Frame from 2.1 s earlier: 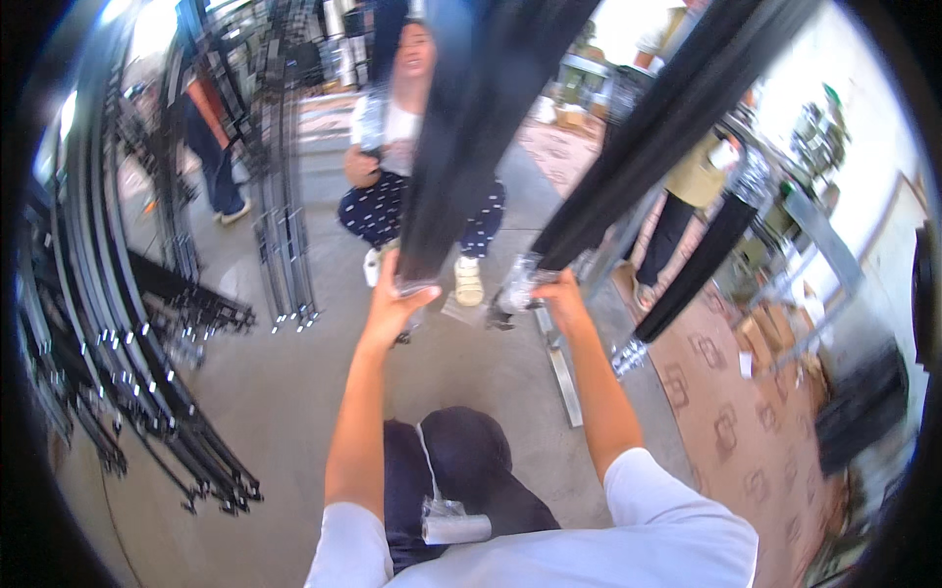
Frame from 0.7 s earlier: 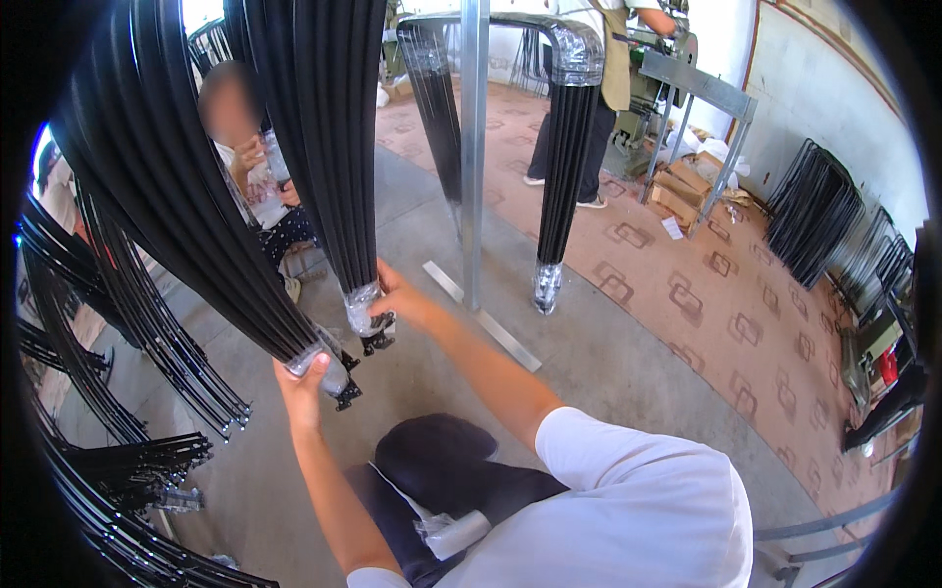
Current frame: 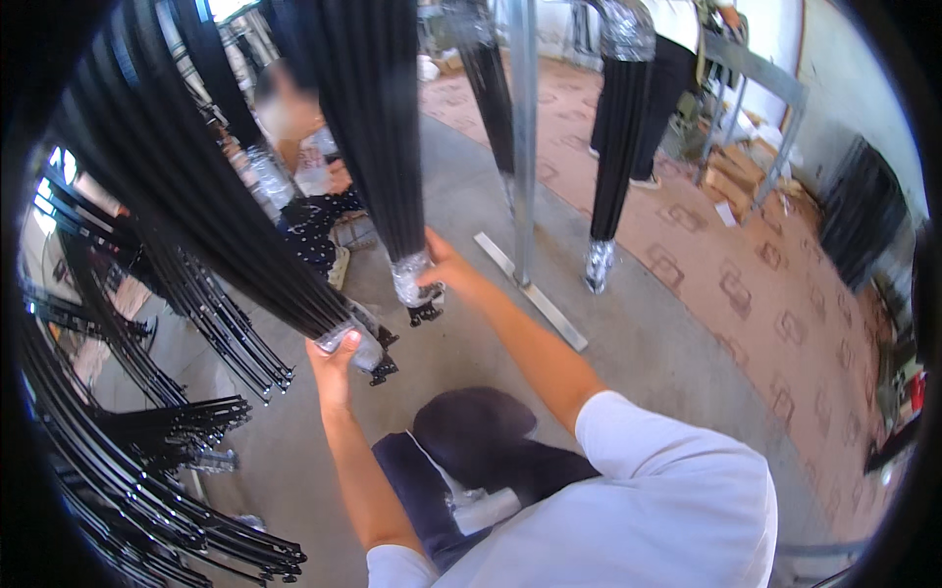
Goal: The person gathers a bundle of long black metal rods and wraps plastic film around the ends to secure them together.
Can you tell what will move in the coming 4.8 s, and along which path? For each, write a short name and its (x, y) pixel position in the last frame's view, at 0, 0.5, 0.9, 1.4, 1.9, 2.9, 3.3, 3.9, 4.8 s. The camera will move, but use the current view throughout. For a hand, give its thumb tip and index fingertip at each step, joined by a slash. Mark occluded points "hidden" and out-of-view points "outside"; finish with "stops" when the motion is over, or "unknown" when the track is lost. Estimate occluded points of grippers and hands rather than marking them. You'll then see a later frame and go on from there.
bundle of black metal rods: (199, 206) (200, 246) (203, 246) (200, 250) (186, 216) (187, 201) (230, 186) (216, 223) (78, 336)
bundle of black metal rods: (368, 125) (359, 134) (362, 132) (357, 135) (325, 87) (364, 114) (414, 97) (399, 120) (403, 87)
left hand: (356, 329)/(329, 309) (344, 331)/(326, 318) (348, 329)/(326, 312) (349, 334)/(320, 313) (357, 335)/(328, 315) (346, 332)/(320, 311) (353, 305)/(328, 285) (344, 321)/(302, 314) (254, 392)/(223, 393)
right hand: (419, 281)/(405, 234) (416, 283)/(403, 238) (419, 282)/(406, 237) (416, 282)/(403, 238) (413, 292)/(400, 241) (402, 312)/(384, 263) (414, 288)/(403, 242) (387, 275)/(414, 230) (196, 417)/(159, 264)

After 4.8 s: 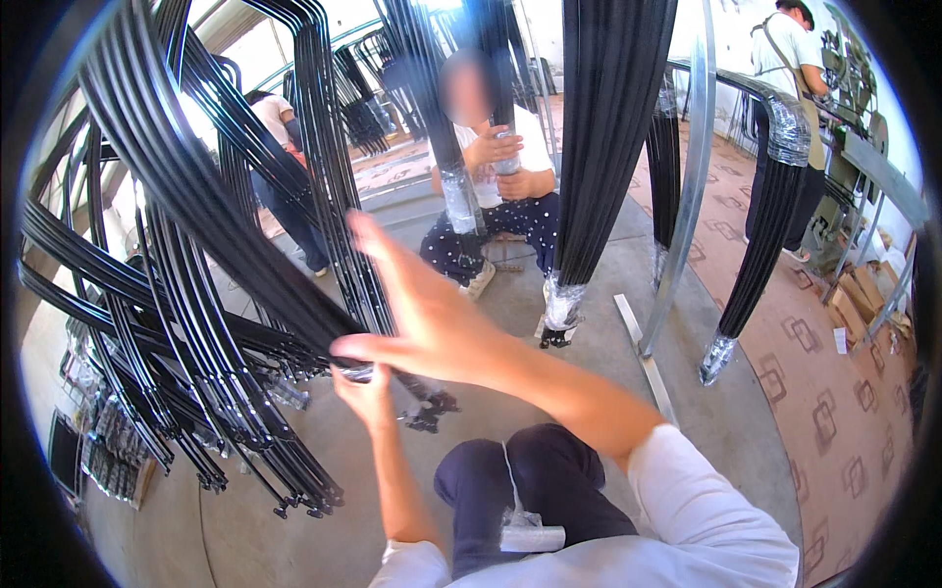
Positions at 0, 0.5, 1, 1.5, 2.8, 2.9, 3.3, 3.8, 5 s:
bundle of black metal rods: (221, 235) (230, 245) (219, 258) (340, 265) stops
roll of clear plastic film: (531, 538) (531, 538) (531, 538) (544, 535) (581, 404) (582, 406) (581, 426) (584, 444) (580, 466)
left hand: (381, 353)/(348, 342) (375, 339)/(347, 337) (376, 360)/(346, 347) (390, 362)/(361, 345) (569, 400)/(565, 379) (569, 400)/(566, 383) (564, 421)/(570, 403) (503, 405)/(506, 412) (439, 458)/(447, 445)
right hand: (347, 346)/(370, 215) (245, 311)/(242, 286) (286, 340)/(292, 276) (516, 553)/(491, 540) (605, 389)/(574, 381) (605, 389)/(573, 382) (602, 404)/(566, 397) (592, 435)/(573, 426) (579, 474)/(572, 448)

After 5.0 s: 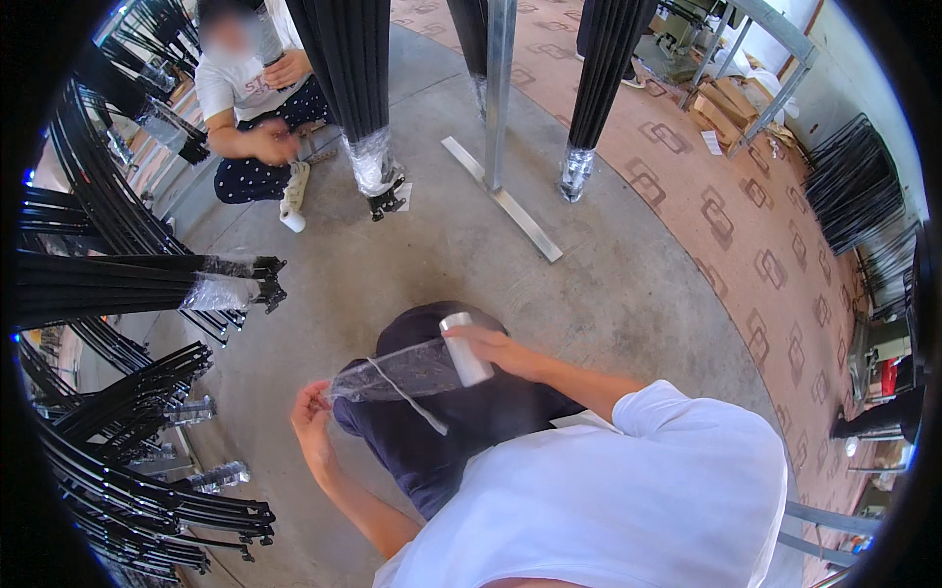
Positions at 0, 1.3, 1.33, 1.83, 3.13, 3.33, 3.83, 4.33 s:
bundle of black metal rods: (349, 66) (349, 66) (349, 66) (377, 34) (332, 96) (323, 95) (351, 74) (351, 74)
roll of clear plastic film: (467, 348) (489, 110) (484, 101) (305, 88) (246, 268) (234, 302) (361, 289) (421, 276)
left hand: (326, 405)/(324, 388) (287, 172)/(297, 170) (289, 159)/(298, 157) (344, 136)/(350, 124) (306, 242)/(268, 230) (292, 254)/(259, 250) (408, 280)/(364, 254) (384, 194)/(339, 140)
right hand: (472, 354)/(449, 330) (480, 122)/(489, 101) (473, 111)/(484, 91) (325, 116)/(315, 101) (292, 225)/(259, 206) (320, 169)/(292, 158) (377, 215)/(378, 158) (434, 288)/(432, 231)

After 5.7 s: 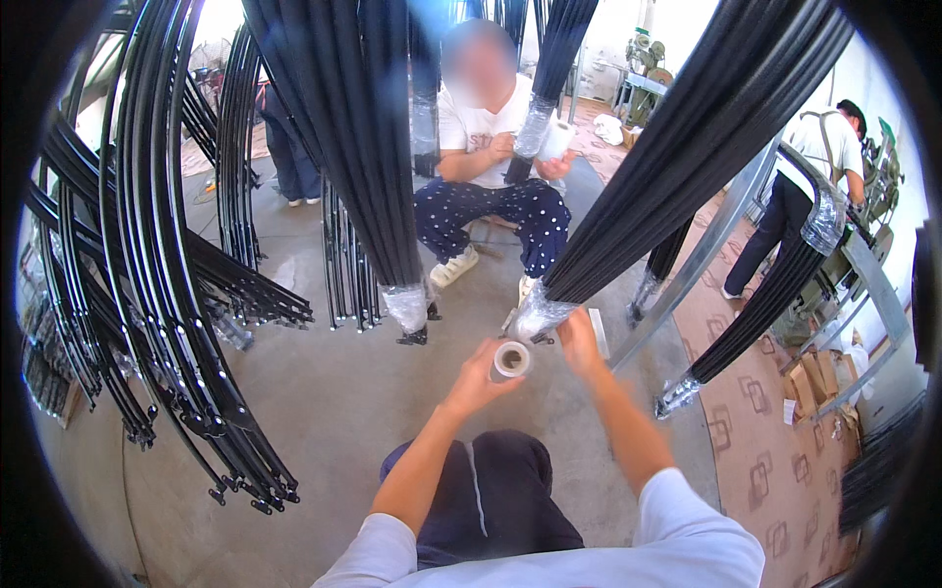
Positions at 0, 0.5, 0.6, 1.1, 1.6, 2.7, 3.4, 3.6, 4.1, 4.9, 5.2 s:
bundle of black metal rods: (677, 162) (689, 209) (689, 209) (672, 239) (679, 233) (679, 233) (698, 263) (706, 299) (689, 288) (689, 288) (685, 272)
roll of clear plastic film: (509, 362) (554, 403) (561, 412) (639, 391) (553, 299) (499, 366) (612, 380) (586, 313) (499, 371) (557, 421) (586, 420)
left hand: (520, 379)/(514, 346) (553, 416)/(556, 378) (552, 418)/(560, 384) (580, 291)/(590, 300) (570, 305)/(553, 290) (492, 355)/(500, 353) (569, 301)/(579, 315) (582, 330)/(588, 337) (520, 386)/(483, 341) (551, 433)/(551, 408) (578, 325)/(587, 330)
right hand: (557, 310)/(549, 290) (546, 420)/(578, 382) (546, 421)/(567, 396) (632, 390)/(636, 372) (566, 299)/(552, 281) (540, 357)/(544, 341) (604, 381)/(606, 364) (584, 339)/(581, 322) (507, 362)/(479, 342) (544, 430)/(557, 395) (582, 422)/(591, 404)

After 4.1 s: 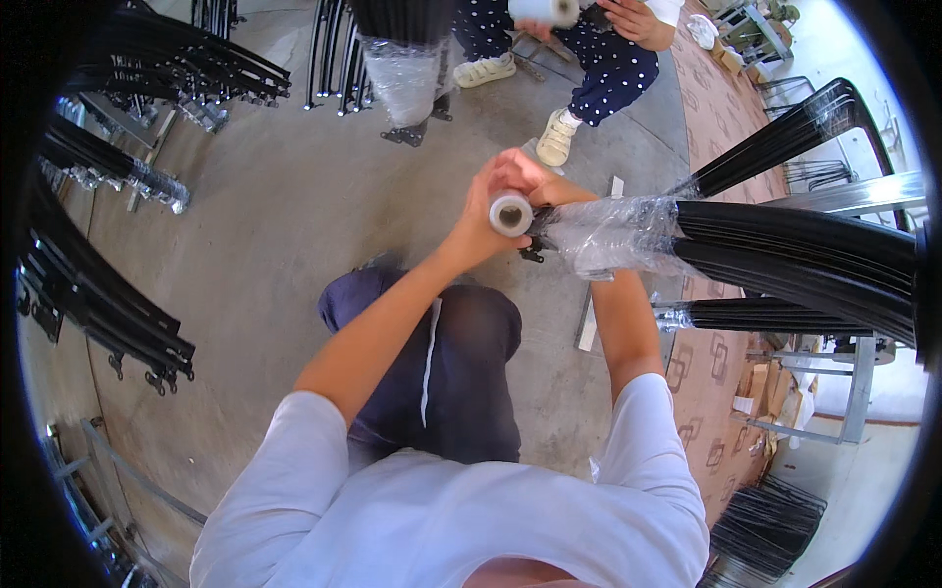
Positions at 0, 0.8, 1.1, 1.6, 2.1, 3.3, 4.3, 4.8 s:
bundle of black metal rods: (765, 247) (765, 247) (788, 243) (775, 329) (747, 227) (770, 256) (777, 320) (724, 256)
roll of clear plastic film: (511, 215) (556, 307) (586, 318) (550, 215) (496, 179) (558, 331) (540, 306) (538, 301)
left hand: (529, 244)/(505, 169) (544, 320)/(556, 290) (632, 207)/(636, 218) (608, 241)/(612, 217) (506, 210)/(499, 166) (559, 290)/(605, 248) (562, 321)/(581, 272) (566, 304)/(574, 264)
right hand: (526, 209)/(500, 169) (537, 311)/(570, 276) (581, 320)/(598, 301) (561, 218)/(542, 195) (545, 193)/(518, 175) (547, 342)/(558, 308) (552, 278)/(530, 267) (553, 309)/(550, 289)

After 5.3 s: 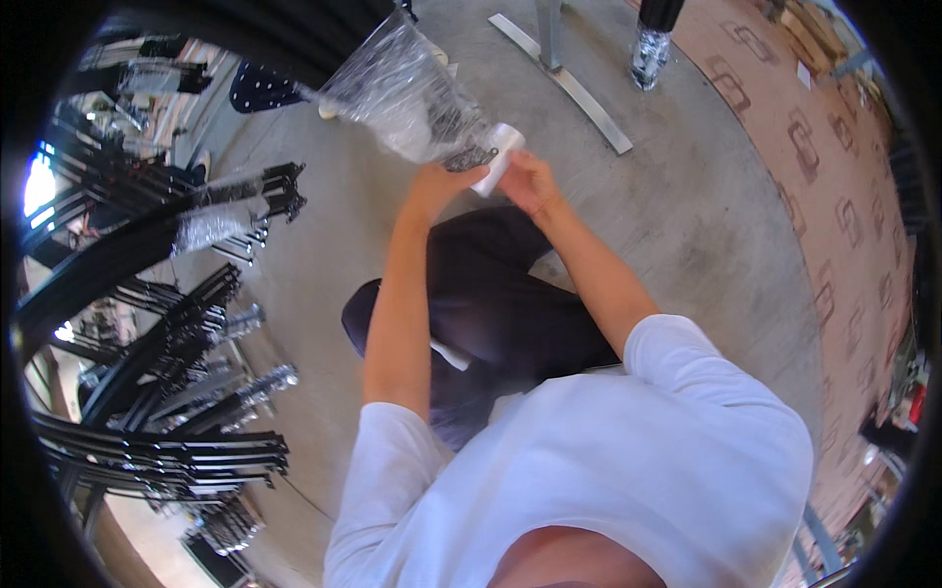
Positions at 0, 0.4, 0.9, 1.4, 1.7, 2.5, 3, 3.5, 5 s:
bundle of black metal rods: (302, 37) (245, 29) (212, 65) (180, 111) (178, 121) (214, 87) (209, 108) (163, 97) (305, 55)
roll of clear plastic film: (496, 159) (506, 175) (484, 175) (413, 191) (327, 208) (422, 65) (450, 59) (460, 140) (379, 208)
left hand: (485, 170)/(466, 142) (480, 166)/(465, 142) (446, 184)/(417, 164) (431, 206)/(390, 191) (352, 199)/(322, 210) (398, 115)/(385, 106) (419, 157)/(408, 144) (433, 154)/(399, 143) (400, 188)/(370, 212)
right hand: (511, 148)/(494, 139) (519, 168)/(503, 154) (496, 147)/(485, 137) (440, 105)/(412, 116) (412, 115)/(385, 122) (417, 83)/(409, 73) (447, 83)/(450, 56) (449, 155)/(451, 117) (392, 188)/(367, 148)

